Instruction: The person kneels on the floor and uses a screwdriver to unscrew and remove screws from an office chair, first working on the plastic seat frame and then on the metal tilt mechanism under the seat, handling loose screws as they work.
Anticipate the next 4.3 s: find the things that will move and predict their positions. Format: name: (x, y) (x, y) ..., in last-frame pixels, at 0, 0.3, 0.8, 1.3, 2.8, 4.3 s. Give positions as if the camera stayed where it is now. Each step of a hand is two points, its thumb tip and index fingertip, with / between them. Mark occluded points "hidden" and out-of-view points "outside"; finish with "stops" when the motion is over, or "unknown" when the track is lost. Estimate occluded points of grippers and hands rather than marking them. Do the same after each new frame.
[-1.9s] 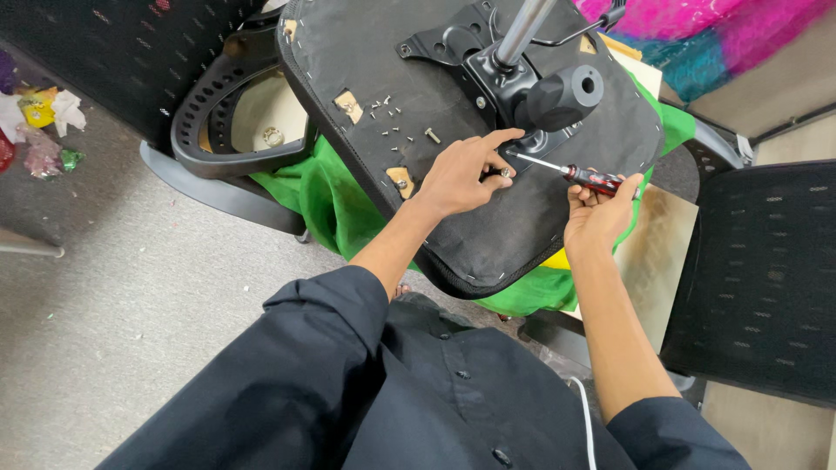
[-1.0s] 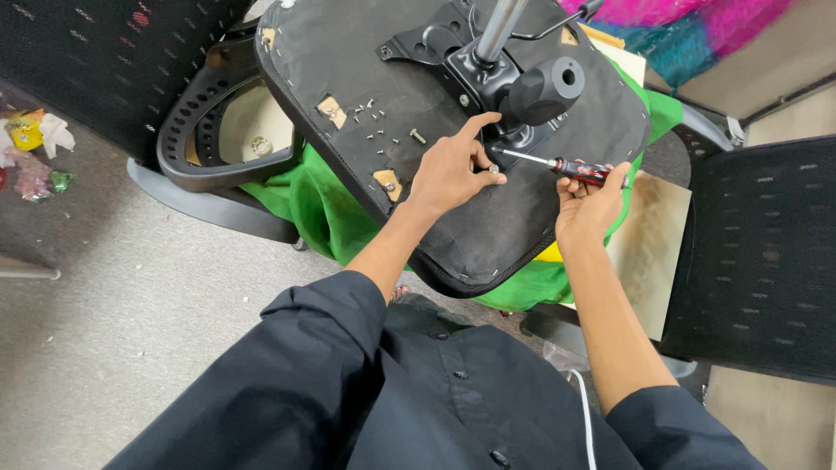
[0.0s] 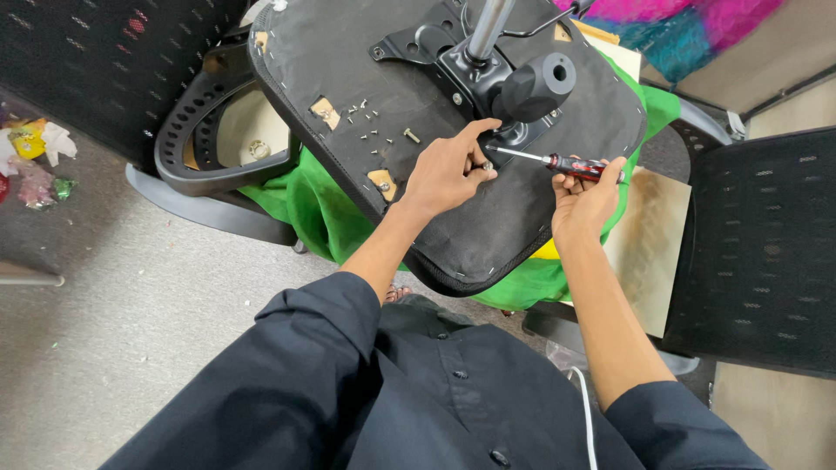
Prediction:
large silver bolt: (486, 166) (487, 166) (487, 165) (485, 164) (487, 167) (407, 134)
left hand: (493, 178)/(497, 123) (497, 181)/(497, 122) (496, 180)/(498, 119) (492, 178)/(495, 117) (499, 184)/(493, 112) (406, 137)/(403, 98)

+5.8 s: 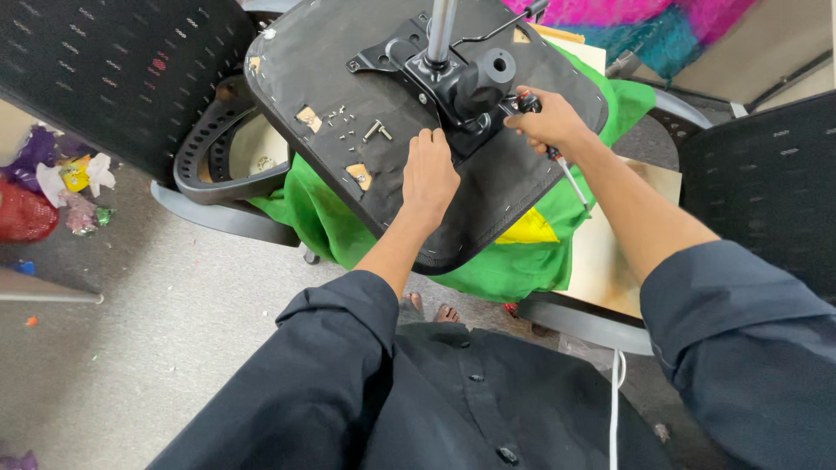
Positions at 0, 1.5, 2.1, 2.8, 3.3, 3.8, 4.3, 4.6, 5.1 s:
red and black handled screwdriver: (551, 150) (559, 70) (557, 70) (553, 64) (549, 71) (563, 59) (555, 63) (548, 63) (548, 68)
left hand: (438, 163)/(442, 148) (444, 145)/(432, 147) stops
right hand: (509, 124)/(518, 86) (578, 21)/(592, 18) (579, 20)/(592, 20) (572, 10)/(592, 5) (579, 22)/(580, 7) (596, 7)/outside (582, 14)/outside (573, 16)/outside (570, 33)/(575, 2)

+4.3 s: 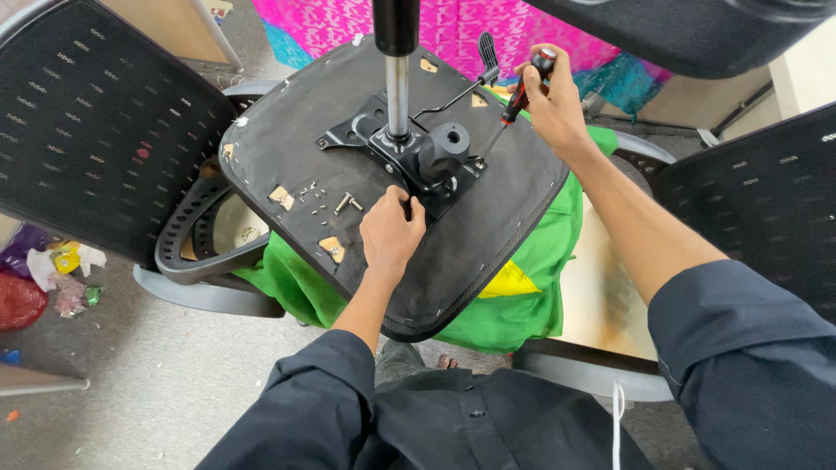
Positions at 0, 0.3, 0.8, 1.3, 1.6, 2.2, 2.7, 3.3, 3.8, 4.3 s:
red and black handled screwdriver: (511, 114) (504, 115) (503, 121) (507, 120) (504, 119) (502, 121) (495, 119) (493, 118) (500, 116) (501, 114)
right hand: (528, 70)/(533, 51) (519, 73)/(521, 52) (517, 89)/(517, 63) (517, 87)/(528, 61) (538, 45)/(520, 69) (530, 51)/(518, 76) (523, 35)/(503, 77) (478, 96)/(494, 86) (500, 99)/(509, 72) (499, 102)/(511, 67)

